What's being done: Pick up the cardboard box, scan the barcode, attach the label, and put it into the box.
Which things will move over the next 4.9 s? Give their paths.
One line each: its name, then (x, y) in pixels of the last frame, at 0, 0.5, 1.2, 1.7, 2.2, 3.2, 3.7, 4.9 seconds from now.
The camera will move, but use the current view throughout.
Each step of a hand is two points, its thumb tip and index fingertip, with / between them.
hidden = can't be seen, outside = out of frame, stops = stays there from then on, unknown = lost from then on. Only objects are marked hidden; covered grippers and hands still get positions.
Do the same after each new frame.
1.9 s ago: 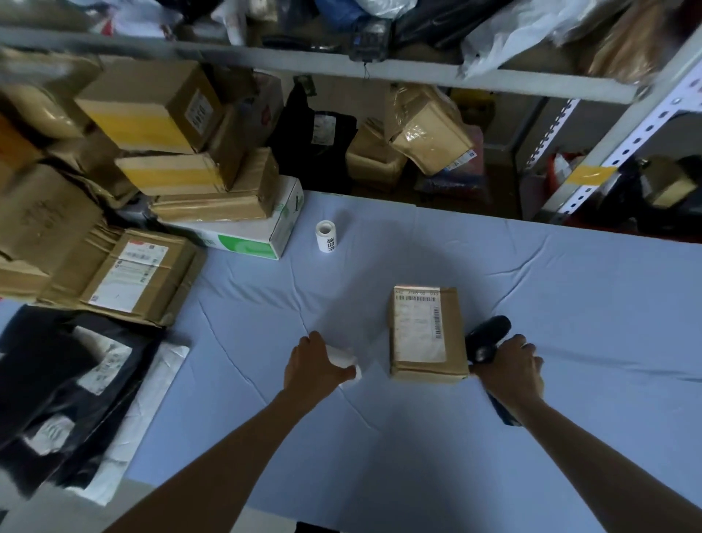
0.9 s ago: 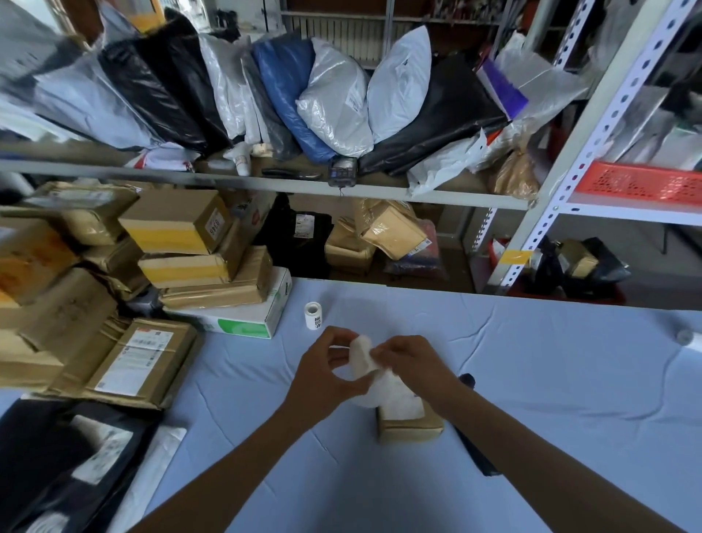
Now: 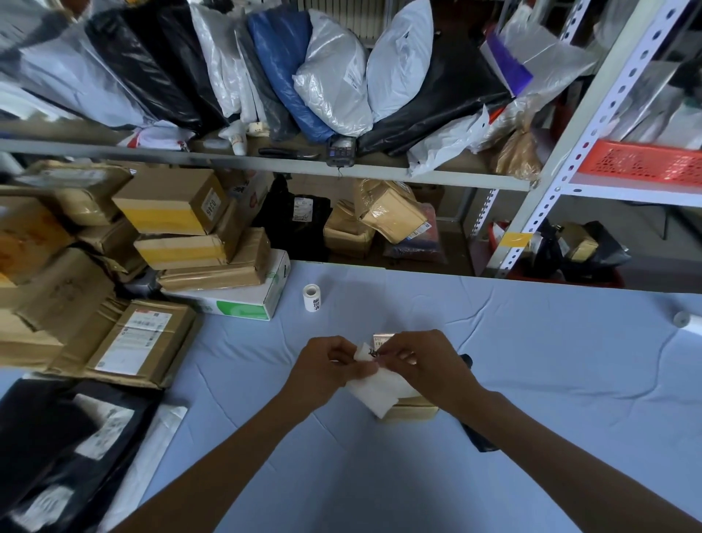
small cardboard box with white shipping label: (407, 387) (407, 387) (407, 387) (407, 387) (407, 387) (407, 387) (403, 369) outside
curled white label backing strip: (376, 386) (363, 394) (353, 383) (328, 408) (317, 406) stops
white sticker with black characters: (376, 354) hidden hidden (405, 350) (407, 356) (409, 365) (405, 375) outside
left hand: (380, 367)/(364, 361) (367, 367)/(340, 376) (359, 358)/(335, 368) (332, 389)/(322, 397) (368, 354)/(362, 373) (398, 363)/(392, 364) (390, 374)/(375, 370) outside
right hand: (376, 353)/(373, 350) (370, 358)/(365, 363) (370, 340)/(370, 356) (424, 340)/(422, 357) (407, 337)/(404, 336) (414, 373)/(430, 359) (415, 376)/(440, 361) outside

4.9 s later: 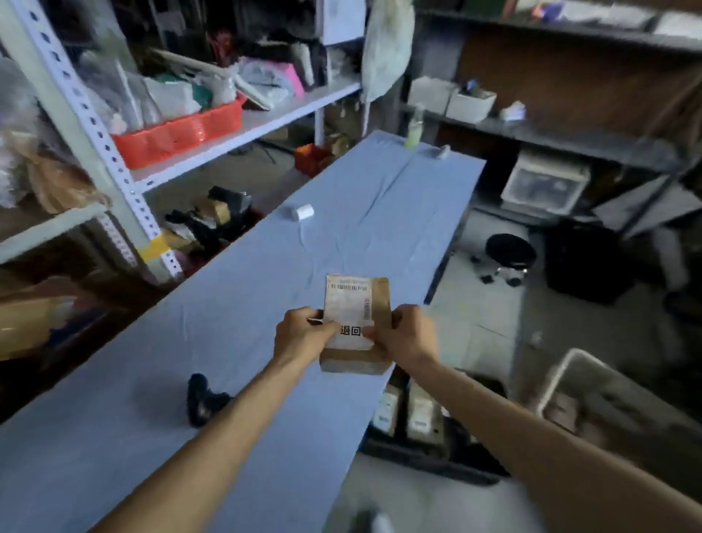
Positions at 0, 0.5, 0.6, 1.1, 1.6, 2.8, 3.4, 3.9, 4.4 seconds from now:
small cardboard box with white shipping label: (356, 323) (571, 400) (583, 402) (523, 332) (483, 372) (489, 345) hidden hidden hidden
white sticker with black characters: (351, 331) (589, 412) (600, 414) (528, 333) (483, 378) (489, 349) hidden hidden hidden
left hand: (341, 325)/(338, 324) (535, 385)/(526, 383) (547, 388)/(538, 385) (506, 332)/(493, 328) (471, 381)/(464, 375) (457, 297)/(448, 287) (295, 277)/(267, 276) outside outside
right hand: (365, 328)/(385, 331) (568, 400)/(586, 415) (580, 404)/(595, 413) (525, 343)/(537, 345) (491, 383)/(495, 383) (473, 295)/(481, 296) (315, 251)/(315, 239) outside outside

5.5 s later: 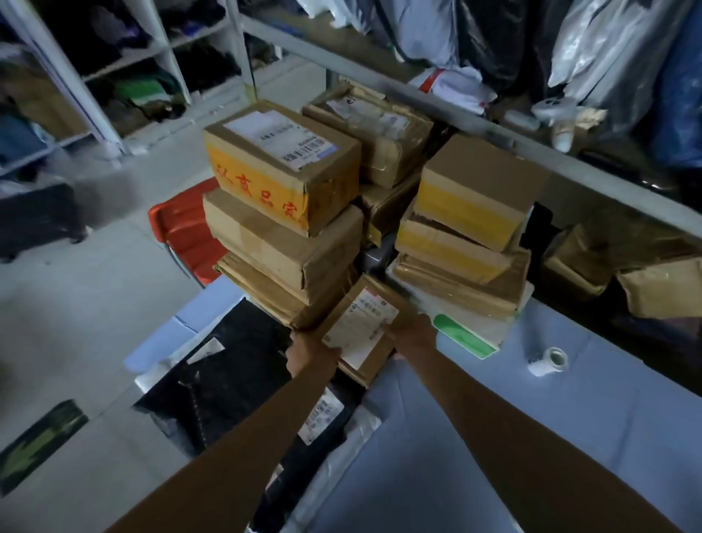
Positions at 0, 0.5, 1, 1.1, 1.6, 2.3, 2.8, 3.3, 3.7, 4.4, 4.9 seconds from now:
flat cardboard box with red-marked shipping label: (363, 329) (448, 348) outside outside outside outside outside outside outside outside outside
curled white label backing strip: (541, 528) (541, 528) (541, 528) (541, 528) (541, 528) (541, 528) (541, 528) (541, 528) (541, 528) outside outside
left hand: (340, 351)/(308, 342) (432, 377)/(396, 378) outside outside outside outside outside outside outside outside/(568, 490) outside/(655, 508)
right hand: (379, 322)/(400, 322) (484, 346)/(497, 347) outside outside outside outside outside outside outside outside outside

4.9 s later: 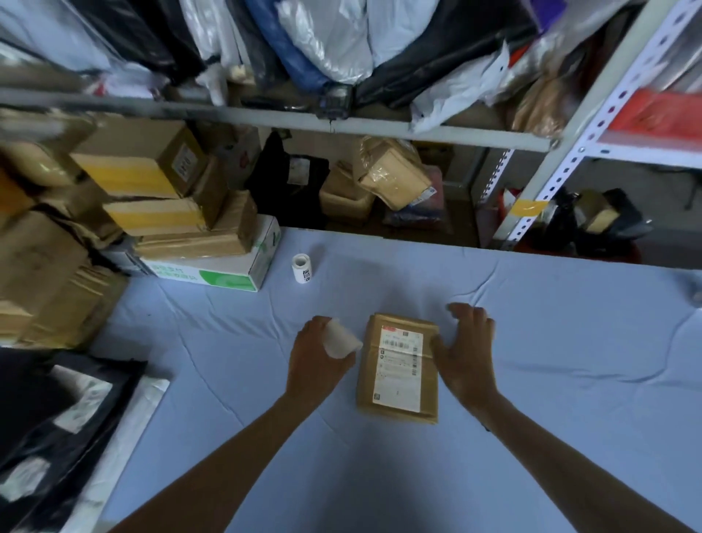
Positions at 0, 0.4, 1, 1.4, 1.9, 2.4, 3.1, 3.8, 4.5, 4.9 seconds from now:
black handheld barcode scanner: (476, 382) (480, 400) stops
curled white label backing strip: (340, 340) (366, 319) (390, 335) (381, 342) (381, 356) (377, 360) (388, 353) (322, 371) (316, 378) (313, 381)
white sticker with black characters: hidden hidden (400, 326) (385, 329) (385, 345) (381, 348) (393, 345) (413, 340) (416, 345) (419, 348)
left hand: (361, 351)/(335, 321) (396, 339)/(367, 292) (382, 327)/(373, 322) (373, 325)/(369, 320) (373, 335)/(367, 328) (373, 341)/(369, 332) (379, 346)/(380, 327) (322, 359)/(314, 357) (397, 311)/(395, 318) (410, 340)/(408, 343)
right hand: (435, 336)/(446, 311) (379, 308)/(382, 317) (381, 343)/(400, 320) (381, 327)/(381, 319) (386, 323)/(381, 329) (371, 346)/(376, 337) (391, 316)/(390, 324) (420, 322)/(419, 333) (403, 347)/(395, 323) (427, 351)/(439, 340)

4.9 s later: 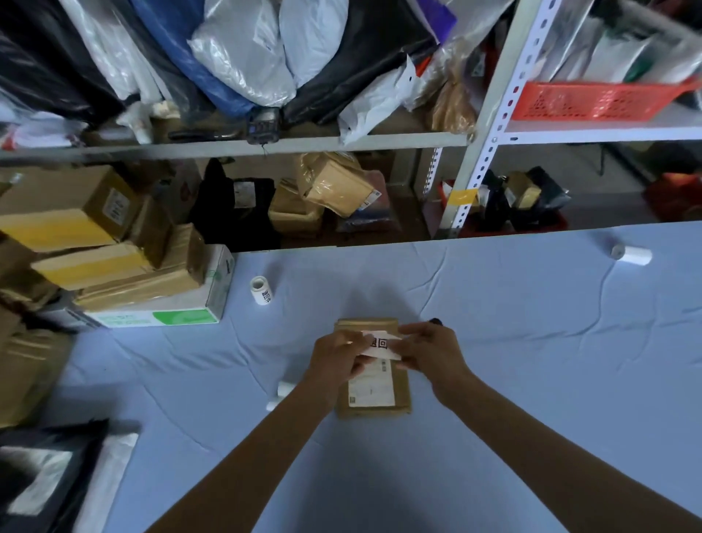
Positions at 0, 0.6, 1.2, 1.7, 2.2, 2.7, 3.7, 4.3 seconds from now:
flat cardboard box with red-marked shipping label: (373, 369) (370, 364) (400, 276) (662, 367) outside outside outside outside
white sticker with black characters: (381, 344) (369, 384) (396, 295) (640, 378) outside outside outside hidden
left hand: (371, 339)/(370, 342) (360, 380)/(327, 363) (387, 287)/(366, 271) (634, 363)/(620, 339) outside outside outside outside
right hand: (388, 346)/(398, 333) (374, 383)/(414, 351) (404, 292)/(433, 276) (655, 382)/outside outside outside outside outside

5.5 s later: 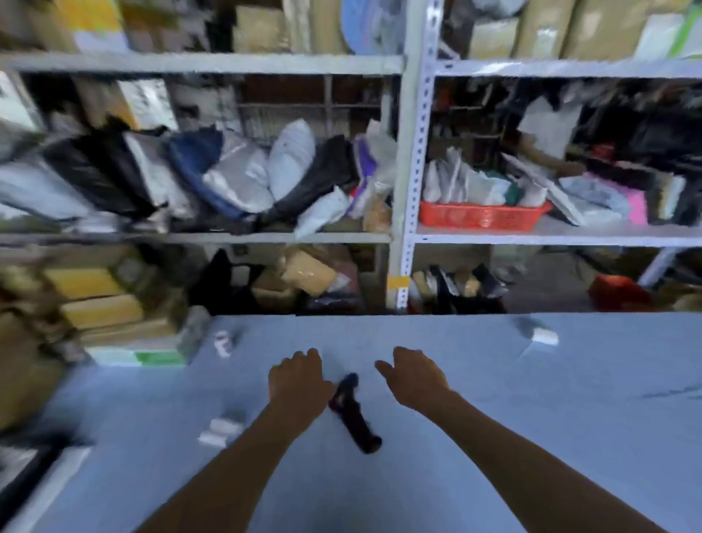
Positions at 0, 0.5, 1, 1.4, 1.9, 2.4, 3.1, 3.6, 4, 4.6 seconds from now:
cardboard box with yellow tape: (93, 270) (93, 270) (93, 270) (93, 270) (99, 265) (112, 261) (218, 317) (227, 338) (246, 351) (280, 381)
left hand: (330, 373)/(315, 356) (36, 426)/(18, 415) (53, 330)/(35, 328) (59, 276)/(51, 286) (69, 267)/(54, 268) (94, 273)/(72, 271) (173, 347)/(171, 345) (187, 333)/(214, 351) (219, 356)/(229, 362) (261, 394)/(267, 393)
right hand: (380, 361)/(393, 366) (110, 361)/(144, 359) (103, 292)/(118, 301) (103, 264)/(112, 270) (111, 260)/(131, 257) (120, 266)/(146, 265) (212, 311)/(250, 314) (247, 346)/(249, 315) (301, 355)/(300, 356) (335, 424)/(357, 403)

